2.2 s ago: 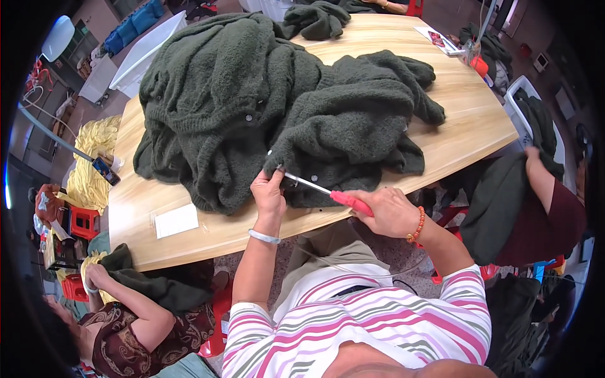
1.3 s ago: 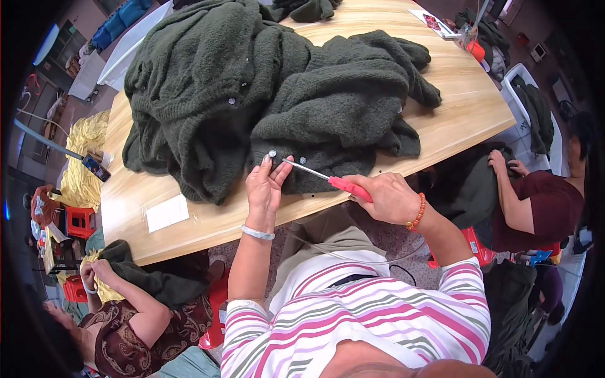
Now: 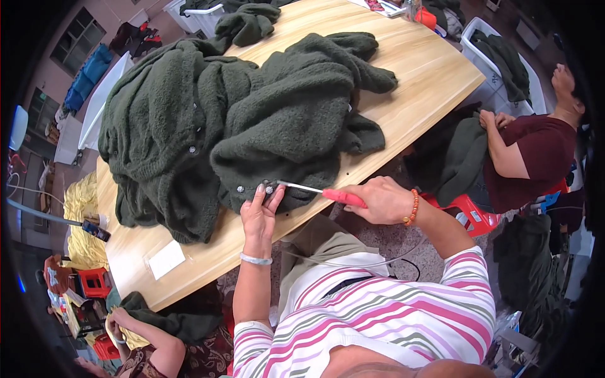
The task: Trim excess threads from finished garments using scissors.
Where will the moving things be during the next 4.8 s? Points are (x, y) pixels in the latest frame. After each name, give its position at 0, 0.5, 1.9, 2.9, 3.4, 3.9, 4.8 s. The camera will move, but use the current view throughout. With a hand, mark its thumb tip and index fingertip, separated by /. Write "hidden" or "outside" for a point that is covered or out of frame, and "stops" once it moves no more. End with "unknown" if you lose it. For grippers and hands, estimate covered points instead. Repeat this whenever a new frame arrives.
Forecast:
red air blow gun with metal nozzle: (339, 197) (338, 207) (380, 96) (367, 158) (357, 207) (347, 218) (362, 185)
dark green fuzzy cardigan: (291, 123) (289, 121) (279, 118) (301, 132) (299, 131) (299, 133) (309, 120)
left hand: (260, 185)/(266, 185) (259, 195)/(267, 191) (197, 199)/(185, 165) (276, 181)/(297, 176) (278, 182)/(277, 175) (277, 187)/(278, 182) (265, 141)/(264, 139)
right hand: (351, 211)/(345, 197) (351, 218)/(343, 206) (384, 113)/(375, 90) (370, 175)/(358, 145) (367, 220)/(356, 194) (361, 229)/(347, 204) (370, 200)/(359, 173)

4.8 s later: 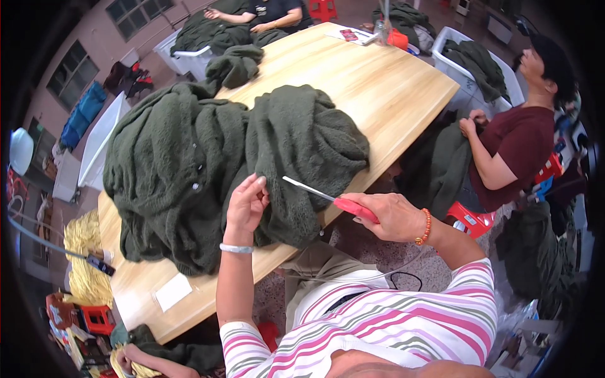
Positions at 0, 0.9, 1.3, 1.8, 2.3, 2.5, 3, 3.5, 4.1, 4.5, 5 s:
red air blow gun with metal nozzle: (351, 207) (353, 224) (357, 221) (357, 203) (350, 196) (346, 197) (358, 204) (352, 236) (354, 232) (370, 206) (390, 184)
dark green fuzzy cardigan: (298, 156) (303, 156) (297, 161) (300, 159) (300, 159) (299, 160) (295, 164) (295, 165) (296, 166) (296, 161) (281, 154)
left hand: (261, 179)/(259, 177) (284, 189)/(285, 189) (280, 200)/(278, 202) (266, 157)/(269, 156) (270, 170)/(272, 170) (273, 172)/(274, 173) (270, 190)/(270, 190) (275, 194)/(276, 194) (248, 202)/(254, 203) (312, 231)/(273, 190) (227, 155)/(224, 138)
right hand: (360, 219)/(347, 197) (360, 234)/(350, 216) (367, 233)/(353, 212) (366, 215)/(354, 194) (361, 211)/(352, 194) (359, 210)/(349, 193) (367, 215)/(354, 196) (369, 244)/(353, 229) (367, 240)/(349, 224) (377, 220)/(364, 199) (392, 197)/(384, 178)

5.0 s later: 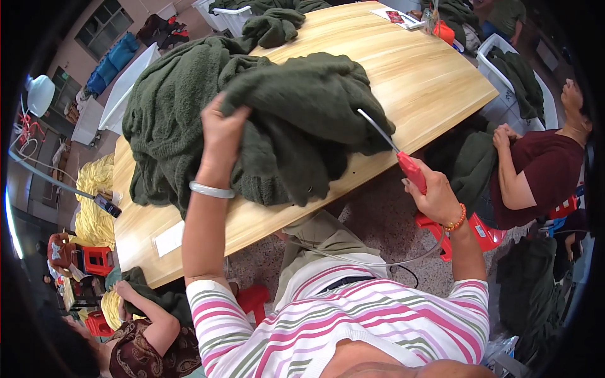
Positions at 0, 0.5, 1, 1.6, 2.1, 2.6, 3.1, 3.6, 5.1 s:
red air blow gun with metal nozzle: (409, 167) (401, 160) (369, 154) (341, 146) (352, 153) (360, 133) (439, 110) (441, 111) (415, 73)
dark green fuzzy cardigan: (302, 112) (176, 136) (118, 213) (154, 220) (151, 222) stops
dark green fuzzy cardigan: hidden (302, 142) (302, 142) (302, 142) (302, 142) (302, 142) (318, 126) (308, 125) (324, 120)
left hand: (247, 105)/(247, 88) (44, 128)/(52, 104) (25, 214)/(21, 203) (149, 213)/(135, 218) (141, 215)/(128, 218) (279, 158)/(278, 145) (300, 136)/(305, 123) (261, 104)/(249, 78) (292, 171)/(282, 142)
right hand: (409, 181)/(405, 159) (398, 174)/(392, 148) (369, 165)/(361, 147) (343, 158)/(334, 136) (350, 165)/(350, 145) (352, 146)/(355, 132) (424, 116)/(423, 108) (428, 116)/(426, 108) (403, 81)/(401, 72)

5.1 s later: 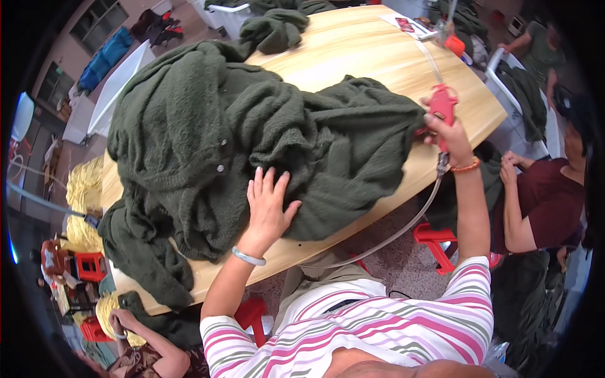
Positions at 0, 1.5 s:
red air blow gun with metal nozzle: (441, 107) (430, 98)
left hand: (298, 205)/(288, 174) (255, 139)/(245, 131)

